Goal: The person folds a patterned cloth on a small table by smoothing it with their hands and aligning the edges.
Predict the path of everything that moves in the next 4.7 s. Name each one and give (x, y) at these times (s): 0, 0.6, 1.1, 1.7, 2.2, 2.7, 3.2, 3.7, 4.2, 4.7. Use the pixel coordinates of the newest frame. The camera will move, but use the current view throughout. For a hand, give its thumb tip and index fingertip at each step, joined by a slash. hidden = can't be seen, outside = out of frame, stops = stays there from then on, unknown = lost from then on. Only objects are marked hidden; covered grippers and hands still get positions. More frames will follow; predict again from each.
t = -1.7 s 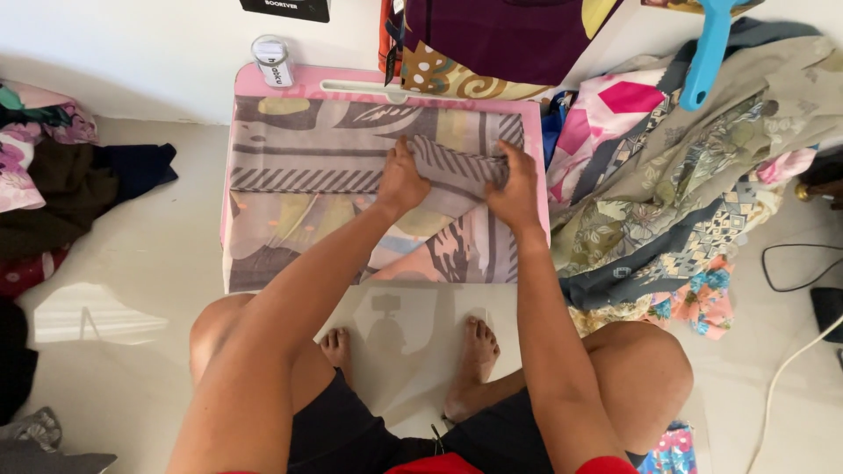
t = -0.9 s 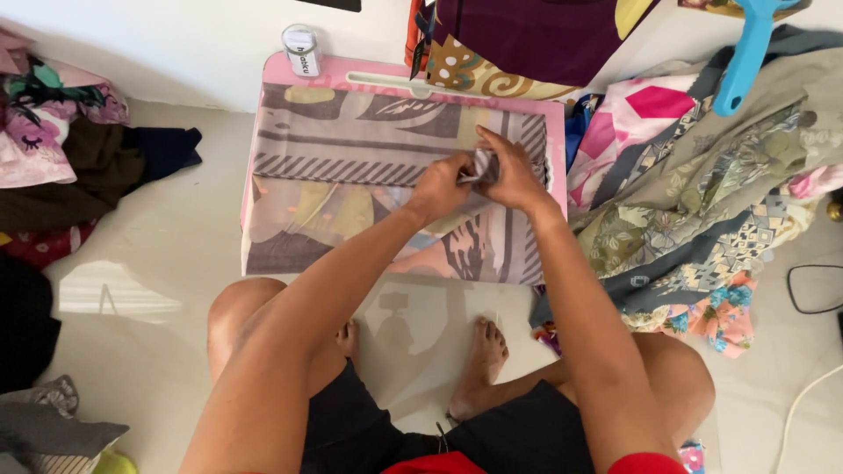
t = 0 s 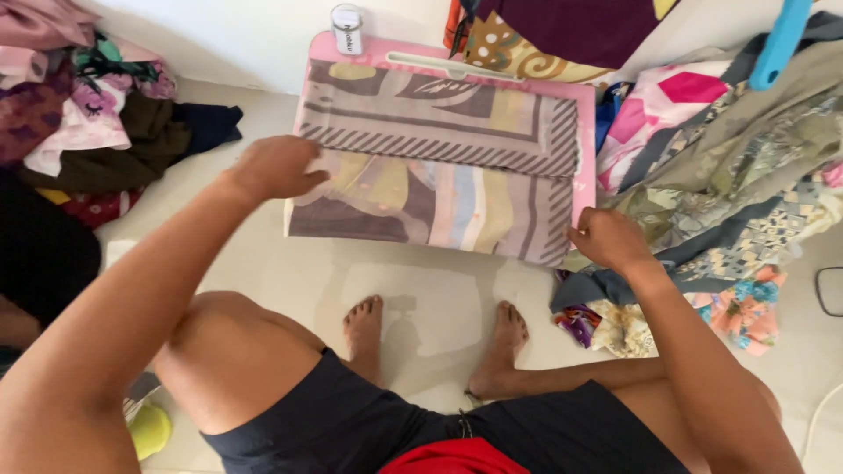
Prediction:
grey and pastel patterned cloth: (432, 161) (431, 159) (436, 164) (440, 171) (440, 182) (445, 140) (440, 145) (442, 168) stops
left hand: (331, 179)/(322, 162) (310, 203)/(298, 198) (302, 220)/(286, 211) (305, 255)/(303, 225) (290, 243)/(291, 235) (293, 88)/(281, 107) (313, 90)/(309, 95) (284, 202)/(285, 202) (316, 202)/(314, 173) (308, 181)/(309, 171)
right hand: (568, 235)/(580, 238) (540, 225)/(559, 237) (565, 255)/(593, 244) (571, 276)/(577, 250) (592, 273)/(586, 264) (612, 133)/(623, 146) (575, 130)/(580, 134) (600, 238)/(596, 228) (550, 246)/(545, 238) (379, 262)/(367, 234)

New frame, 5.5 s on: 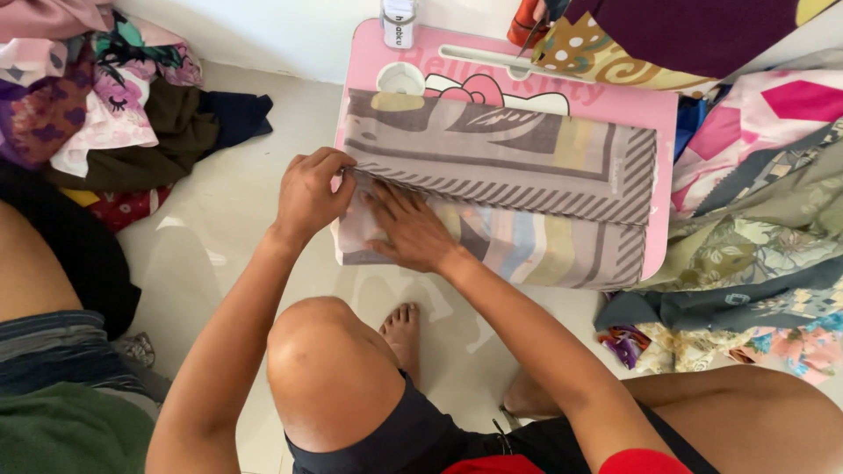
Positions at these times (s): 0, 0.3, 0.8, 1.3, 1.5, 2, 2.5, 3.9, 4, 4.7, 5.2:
left hand: (346, 173)/(351, 167) (344, 176)/(350, 168) (347, 181)/(352, 175) (358, 177)/(353, 171) (353, 140)/(341, 127) (357, 98)/(343, 87) (357, 98)/(343, 85) (365, 72)/(353, 67) (364, 73)/(350, 67) (363, 83)/(357, 60) (394, 110)/(378, 64)
right hand: (367, 245)/(365, 197) (400, 216)/(411, 193) (515, 196)/(522, 194) (619, 187)/(613, 174) (635, 162)/(634, 151) (659, 132)/(667, 122) (651, 132)/(666, 127) (655, 126)/(669, 126) (658, 126)/(669, 125) (649, 138)/(668, 125) (608, 146)/(640, 114)

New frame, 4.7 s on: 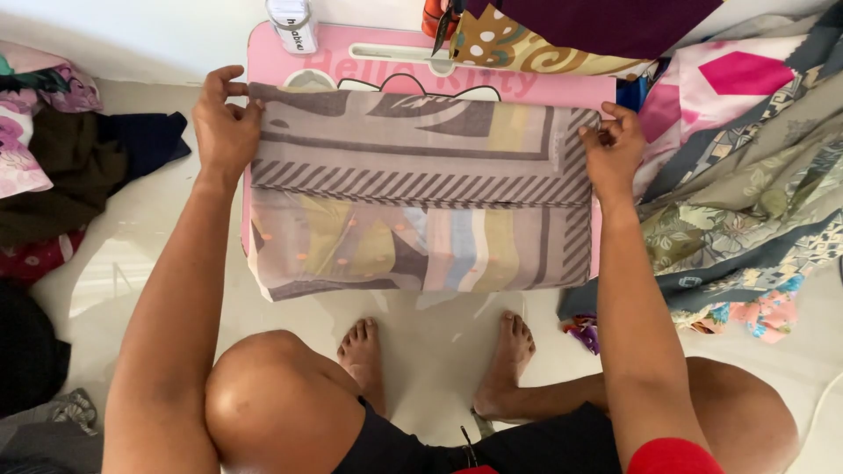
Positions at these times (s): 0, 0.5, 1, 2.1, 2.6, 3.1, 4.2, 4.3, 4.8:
left hand: (254, 100)/(242, 75) (293, 129)/(262, 80) (314, 164)/(265, 119) (255, 188)/(246, 185) (360, 152)/(362, 121) (359, 139)/(339, 92) (293, 101)/(282, 96) (283, 99)/(274, 94) (294, 159)/(272, 111)
right hand: (583, 125)/(601, 108) (537, 141)/(566, 103) (531, 147)/(571, 110) (524, 148)/(567, 110) (418, 169)/(434, 118) (505, 152)/(531, 104) (538, 145)/(568, 106) (538, 145)/(567, 106) (548, 147)/(577, 110)

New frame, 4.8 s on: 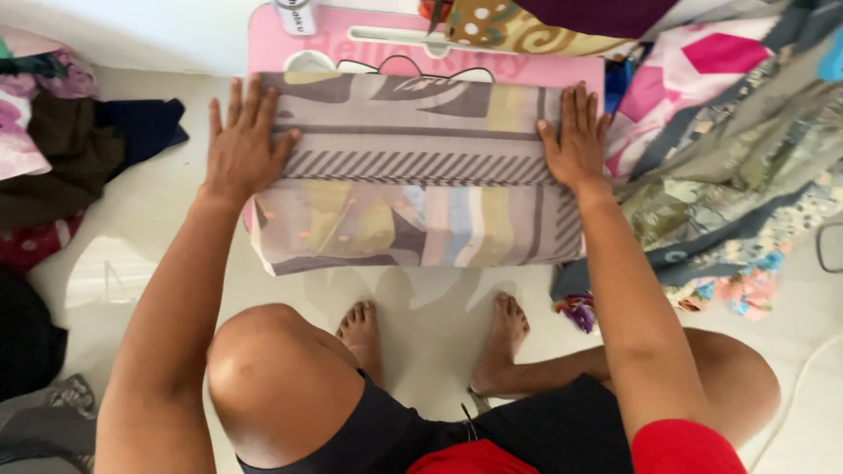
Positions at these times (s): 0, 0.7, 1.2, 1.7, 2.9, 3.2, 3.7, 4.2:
grey and pastel patterned cloth: (419, 171) (423, 176) (423, 189) (426, 198) (425, 137) stops
left hand: (300, 132)/(278, 86) (276, 220)/(210, 202) (285, 269)/(260, 246) (262, 305)/(263, 283) (262, 71)/(259, 77) (260, 59)/(256, 64) stops
right hand: (545, 124)/(572, 89) (564, 218)/(605, 209) (548, 253)/(577, 245) (602, 267)/(604, 253) (569, 106)/(580, 112) (577, 98)/(585, 110) (579, 92)/(583, 88) (569, 94)/(581, 80)

